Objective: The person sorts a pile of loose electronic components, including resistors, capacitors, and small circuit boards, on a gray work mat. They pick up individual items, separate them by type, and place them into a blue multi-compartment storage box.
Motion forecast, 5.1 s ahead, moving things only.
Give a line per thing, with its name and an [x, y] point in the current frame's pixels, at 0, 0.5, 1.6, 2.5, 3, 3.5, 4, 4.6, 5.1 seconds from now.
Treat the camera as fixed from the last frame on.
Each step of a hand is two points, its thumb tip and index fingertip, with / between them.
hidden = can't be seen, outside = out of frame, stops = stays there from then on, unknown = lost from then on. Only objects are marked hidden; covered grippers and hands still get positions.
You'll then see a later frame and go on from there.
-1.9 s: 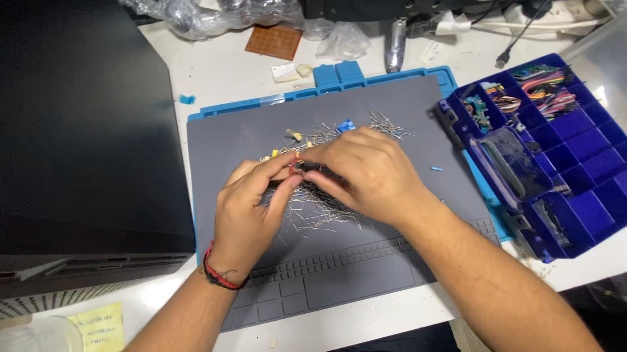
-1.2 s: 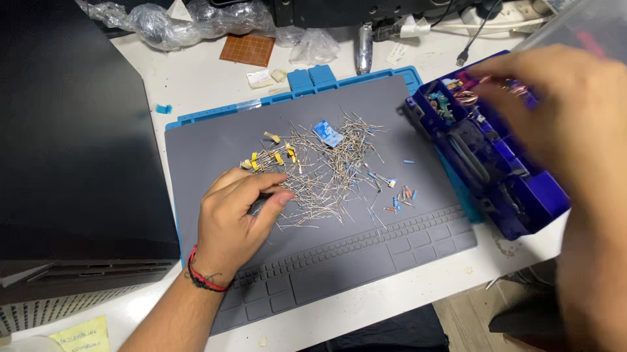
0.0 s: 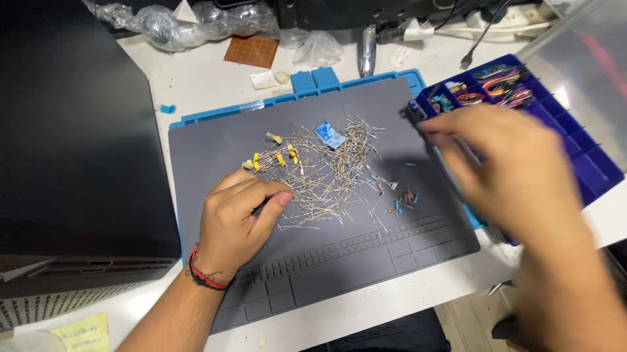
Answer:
small blue packet: [329, 135] [318, 138] [290, 177] [294, 183] [313, 200] [540, 152] [533, 149] [520, 148] [516, 153]
left hand: [289, 193]/[287, 197] [288, 193]/[286, 195] [288, 184]/[289, 180] [277, 184]/[291, 182] [304, 205]/[301, 197] [302, 201]/[298, 187] [297, 196]/[294, 185] [298, 196]/[295, 187] [282, 187]/[283, 176]
right hand: [442, 141]/[426, 130] [329, 149]/[321, 131] [305, 182]/[297, 169] [297, 184]/[299, 178] [321, 193]/[334, 200] [559, 146]/[555, 152] [548, 148]/[543, 132] [540, 149]/[531, 136] [554, 158]/[556, 133]

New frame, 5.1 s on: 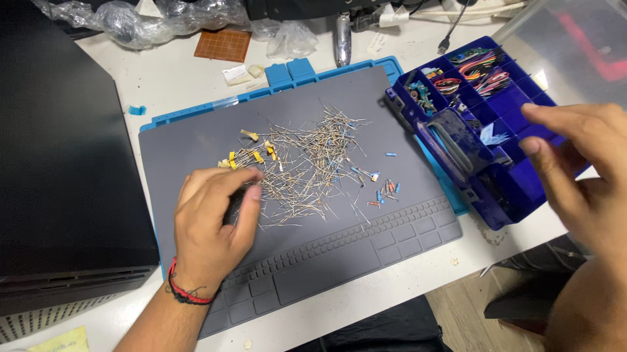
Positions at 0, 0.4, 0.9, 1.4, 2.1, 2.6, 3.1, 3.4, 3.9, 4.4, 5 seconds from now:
white-headed component with leads: [374, 177] [374, 177] [365, 169] [356, 162] [292, 183] [287, 190] [300, 194] [314, 185] [298, 205] [406, 189] [533, 170]
left hand: [255, 186]/[256, 175] [193, 168]/[174, 148] [200, 172]/[181, 154] [220, 176]/[212, 160] [287, 204]/[277, 183] [270, 196]/[277, 196] [280, 206]/[287, 202] [285, 209]/[291, 202] [288, 210]/[288, 209] [283, 226]/[277, 202] [280, 217]/[276, 203]
right hand: [526, 141]/[527, 115] [379, 97]/[366, 83] [364, 178]/[374, 168] [366, 159]/[372, 157] [305, 186]/[303, 177] [300, 192]/[297, 192] [306, 196]/[305, 192] [308, 192]/[312, 195] [300, 203]/[297, 202] [430, 147]/[433, 137] [568, 169]/[553, 161]

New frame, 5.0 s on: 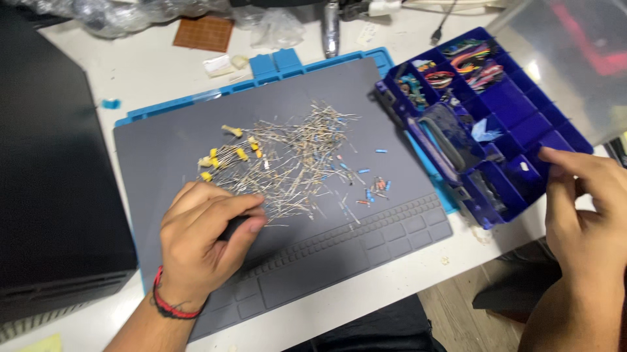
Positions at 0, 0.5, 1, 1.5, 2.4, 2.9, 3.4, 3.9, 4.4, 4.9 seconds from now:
red LED with long leads: hidden [346, 157] [347, 151] [300, 211] [302, 206] [328, 189] [296, 228] [451, 187] [526, 165] [526, 165]
left hand: [263, 218]/[259, 203] [228, 191]/[234, 205] [206, 186]/[219, 189] [294, 219]/[294, 204] [273, 213]/[271, 223] [239, 195]/[241, 201] [285, 227]/[286, 229] [247, 205]/[242, 201] [208, 213]/[164, 201] [198, 201]/[146, 180]
right hand: [559, 165]/[545, 156] [352, 154]/[357, 153] [353, 151]/[357, 152] [309, 220]/[316, 209] [313, 203]/[317, 201] [332, 188]/[338, 187] [307, 229]/[309, 224] [462, 195]/[462, 189] [548, 169]/[544, 155] [403, 202]/[400, 176]

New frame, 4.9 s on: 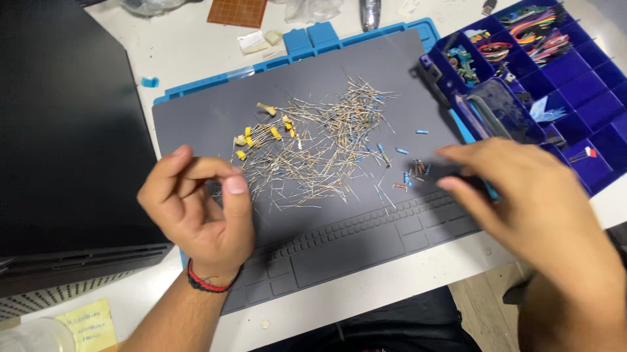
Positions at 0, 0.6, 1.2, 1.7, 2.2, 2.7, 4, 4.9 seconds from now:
small dark component with thin leads: [388, 163] [384, 160] [379, 156] [377, 166] [365, 165] [353, 165] [327, 195] hidden
left hand: [234, 180]/[185, 158] [252, 185]/[213, 159] [270, 196]/[249, 171] [274, 190]/[258, 171] [270, 187]/[251, 167] [272, 186]/[254, 167] [315, 194]/[316, 196] [240, 152]/[234, 137]
right hand: [444, 188]/[443, 161] [393, 156]/[381, 145] [388, 168]/[384, 157] [389, 163]/[390, 171] [376, 146]/[363, 127] [359, 171]/[362, 163] [339, 194]/[344, 192] outside

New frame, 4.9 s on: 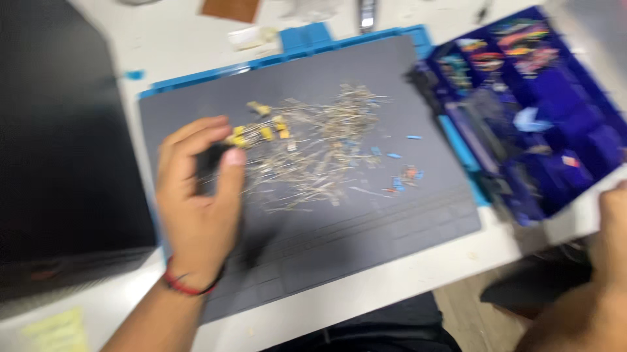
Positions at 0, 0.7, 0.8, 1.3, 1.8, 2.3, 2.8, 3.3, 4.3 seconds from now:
small yellow and orange component: [283, 131] [283, 131] [283, 131] [283, 131] [283, 127] [283, 152] [279, 156] hidden hidden
left hand: [233, 148]/[227, 132] [239, 150]/[229, 130] [240, 149]/[231, 131] [235, 149]/[230, 130] [241, 153]/[235, 132] [270, 167]/[276, 150] [272, 163]/[273, 155] [284, 169]/[252, 121] [261, 163]/[260, 132]
right hand: [614, 194]/[606, 187] [596, 160]/[590, 161] [557, 145]/[562, 144] [294, 128]/[293, 119] [289, 133]/[295, 125] [286, 154]/[297, 154] [275, 167]/[283, 144] [385, 70]/[382, 67] [488, 62]/[460, 23]

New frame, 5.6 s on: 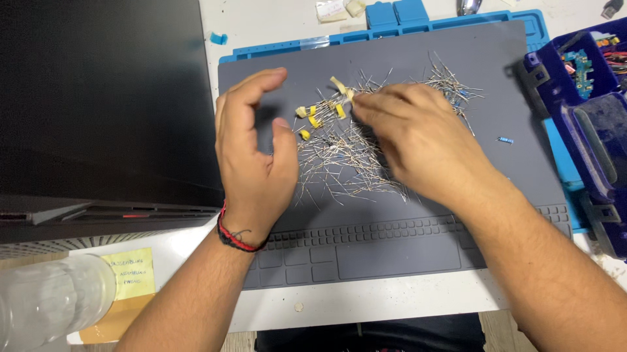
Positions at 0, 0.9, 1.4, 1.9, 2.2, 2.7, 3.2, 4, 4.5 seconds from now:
small clear white LED: hidden [334, 149] [334, 149] [334, 146] [338, 146] [332, 150] [336, 143] [352, 130] outside
left hand: [274, 124]/[282, 86] [305, 122]/[309, 114] [316, 149]/[326, 147] [305, 147]/[321, 142] [312, 161]/[329, 146] [312, 155]/[323, 154] [311, 143]/[328, 143] stops
right hand: [382, 133]/[355, 107] [358, 150]/[360, 143] [351, 153]/[345, 139] [346, 153]/[341, 147] [345, 149]/[346, 144] [336, 147]/[344, 144] [342, 143]/[342, 133] [368, 130]/[366, 122] outside

